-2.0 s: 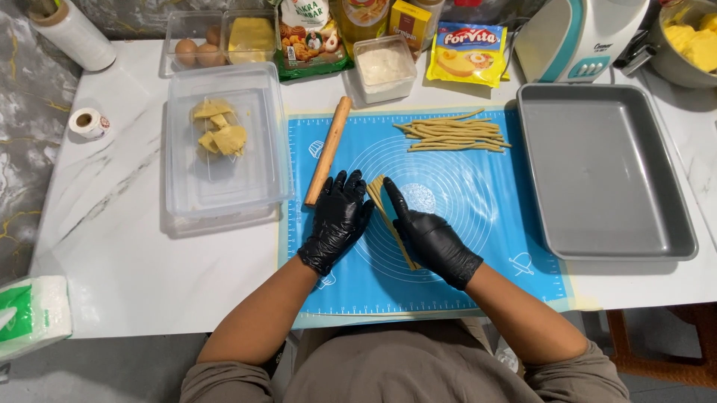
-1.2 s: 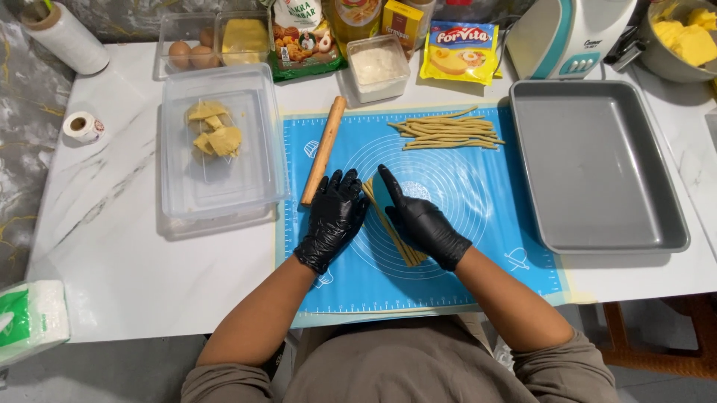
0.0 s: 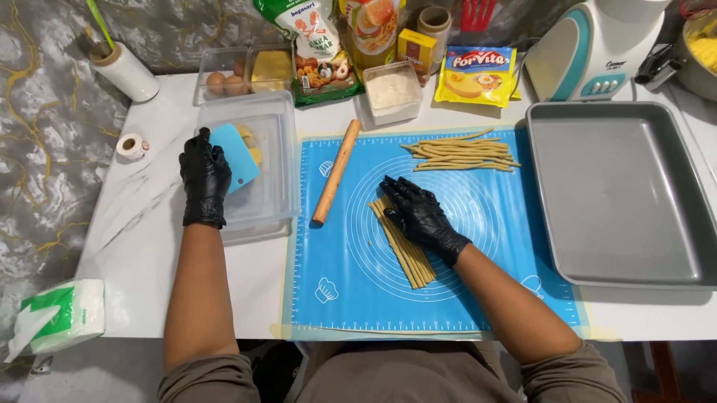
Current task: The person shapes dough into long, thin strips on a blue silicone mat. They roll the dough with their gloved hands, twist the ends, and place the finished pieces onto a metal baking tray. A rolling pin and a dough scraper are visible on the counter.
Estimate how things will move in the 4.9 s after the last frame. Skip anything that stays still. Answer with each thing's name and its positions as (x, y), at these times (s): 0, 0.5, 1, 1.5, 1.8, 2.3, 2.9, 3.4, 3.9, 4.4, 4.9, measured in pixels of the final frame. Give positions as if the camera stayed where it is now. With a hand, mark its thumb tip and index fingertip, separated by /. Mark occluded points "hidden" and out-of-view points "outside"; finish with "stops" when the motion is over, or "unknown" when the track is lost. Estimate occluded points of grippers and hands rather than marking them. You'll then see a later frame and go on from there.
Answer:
bunch of cut dough strips: (407, 247) (407, 247) (407, 247) (408, 247) (409, 245) (450, 236) (458, 163) stops
single dough strip: (393, 245) (393, 245) (393, 245) (393, 245) (393, 245) (394, 244) (395, 247) (396, 248) (395, 246) (411, 256) (375, 248)
left hand: (217, 150)/(205, 131) (253, 140)/(249, 106) (370, 188)/(384, 169) (369, 187)/(382, 174) (372, 190)/(382, 175) (371, 197)/(385, 183) (372, 198)/(386, 182) (376, 207)/(381, 200) (374, 214)/(382, 218) (378, 254)/(377, 252) (422, 291)/(419, 249)
right hand: (388, 211)/(381, 185) (387, 209)/(378, 190) (380, 211)/(373, 190) (383, 208)/(378, 202) (384, 205)/(380, 202) (449, 216)/(435, 203) (487, 138)/(490, 124) (414, 230)/(410, 212) (413, 282)/(418, 270) (453, 260)/(447, 246) (416, 283)/(417, 245)

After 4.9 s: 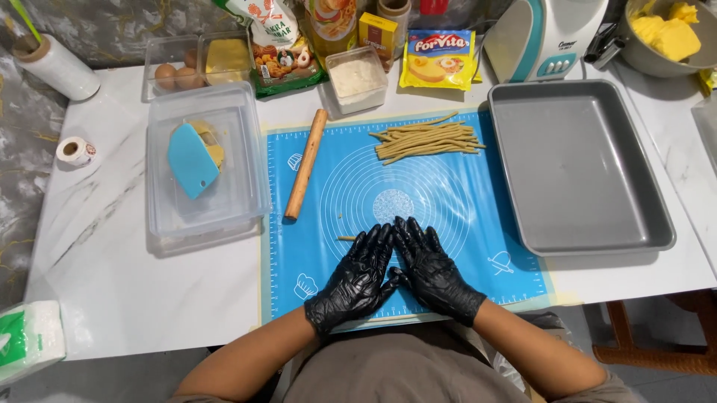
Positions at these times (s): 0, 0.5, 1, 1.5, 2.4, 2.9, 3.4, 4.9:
single dough strip: (350, 238) (345, 233) (340, 223) (394, 242) (396, 253) (397, 246) hidden (389, 254)
left hand: (398, 276)/(392, 235) (398, 258)/(389, 218) (395, 247)/(390, 202) (388, 282)/(384, 237) (397, 302)/(387, 256) (397, 279)/(392, 245) (391, 275)/(393, 246) (386, 286)/(380, 247)
right hand: (392, 269)/(391, 231) (391, 262)/(386, 217) (389, 244)/(387, 202) (403, 261)/(420, 226) (422, 280)/(413, 242) (409, 260)/(396, 234) (388, 237)/(392, 235) (406, 283)/(395, 242)

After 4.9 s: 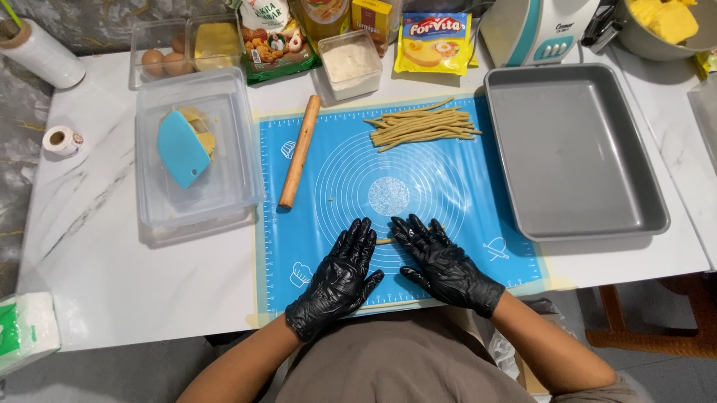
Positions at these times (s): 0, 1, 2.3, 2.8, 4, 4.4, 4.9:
single dough strip: (384, 241) (398, 246) (383, 223) (383, 214) (383, 182) (383, 183) (378, 168)
left hand: (382, 272)/(375, 234) (358, 264)/(358, 257) (361, 244)/(370, 227) (361, 188)/(384, 175) (380, 185)/(382, 168) (372, 174)/(380, 162) (363, 167)/(362, 157)
right hand: (402, 269)/(391, 229) (426, 203)/(426, 209) (398, 206)/(377, 184) (399, 289)/(374, 264) (378, 182)/(384, 167) (389, 152)/(352, 187) (391, 161)/(382, 161)

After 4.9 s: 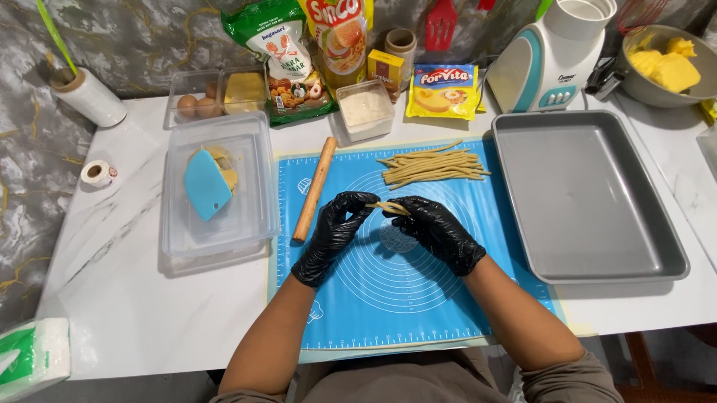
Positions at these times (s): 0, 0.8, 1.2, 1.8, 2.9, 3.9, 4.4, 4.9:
left hand: (376, 206)/(375, 197) (378, 204)/(378, 188) (385, 213)/(382, 197) (381, 211)/(381, 200) (378, 206)/(373, 193) (378, 208)/(373, 200) (375, 211)/(377, 205) (373, 218)/(375, 214)
right hand: (404, 201)/(395, 200) (394, 214)/(392, 196) (394, 210)/(393, 200) (394, 213)/(394, 193) (396, 208)/(394, 196) (394, 205)/(398, 188) (395, 209)/(395, 195) (402, 216)/(395, 208)

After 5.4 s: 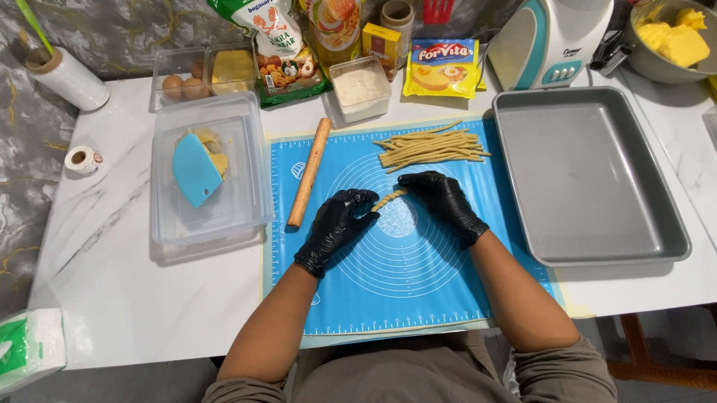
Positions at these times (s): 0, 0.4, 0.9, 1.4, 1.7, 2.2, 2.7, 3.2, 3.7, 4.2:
blue plastic dough scraper: (196, 169) (196, 169) (196, 169) (199, 165) (213, 150) (403, 189) (378, 198) (362, 193) (372, 151) (365, 78)
single dough strip: (388, 199) (387, 198) (385, 201) (384, 201) (385, 200) (374, 204) (364, 207) (382, 195) stops
left hand: (377, 213)/(376, 198) (370, 204)/(375, 196) (323, 179)/(330, 164) (221, 188)/(181, 156) (219, 180)/(198, 137) (384, 224)/(391, 187) (367, 215)/(362, 210) (365, 211)/(361, 211) (346, 206)/(341, 207) (332, 191)/(333, 191)
right hand: (408, 192)/(397, 182) (400, 194)/(393, 187) (409, 193)/(399, 184) (409, 196)/(397, 184) (408, 192)/(395, 179) (389, 197)/(387, 179) (383, 207)/(386, 193) (369, 212)/(371, 200) (382, 157)/(382, 122) (366, 117)/(395, 93)

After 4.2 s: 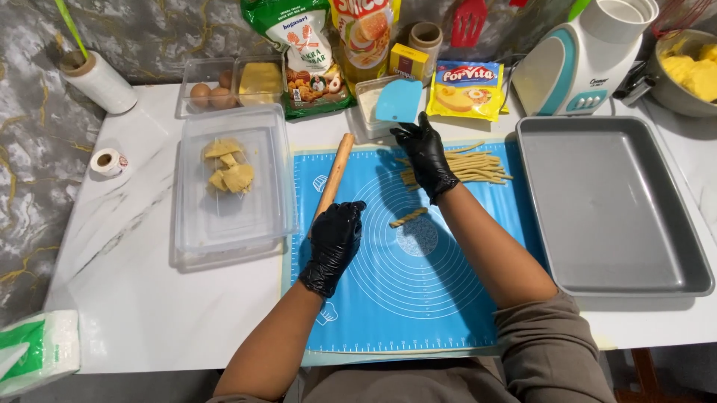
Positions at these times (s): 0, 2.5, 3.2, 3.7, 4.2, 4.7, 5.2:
single dough strip: (409, 217) (409, 217) (409, 215) (441, 202) (564, 133) (548, 144) (539, 135)
left hand: (359, 209)/(360, 208) outside (402, 226)/(396, 217) (406, 225)/(404, 209) (406, 224)/(407, 209) (406, 222)/(411, 203) (405, 218)/(409, 201)
right hand: (393, 135)/(421, 113) (427, 199)/(420, 181) (420, 214)/(418, 203) (445, 198)/(440, 184) (573, 130)/(576, 115) (560, 145)/(561, 130) (520, 174)/(527, 136)

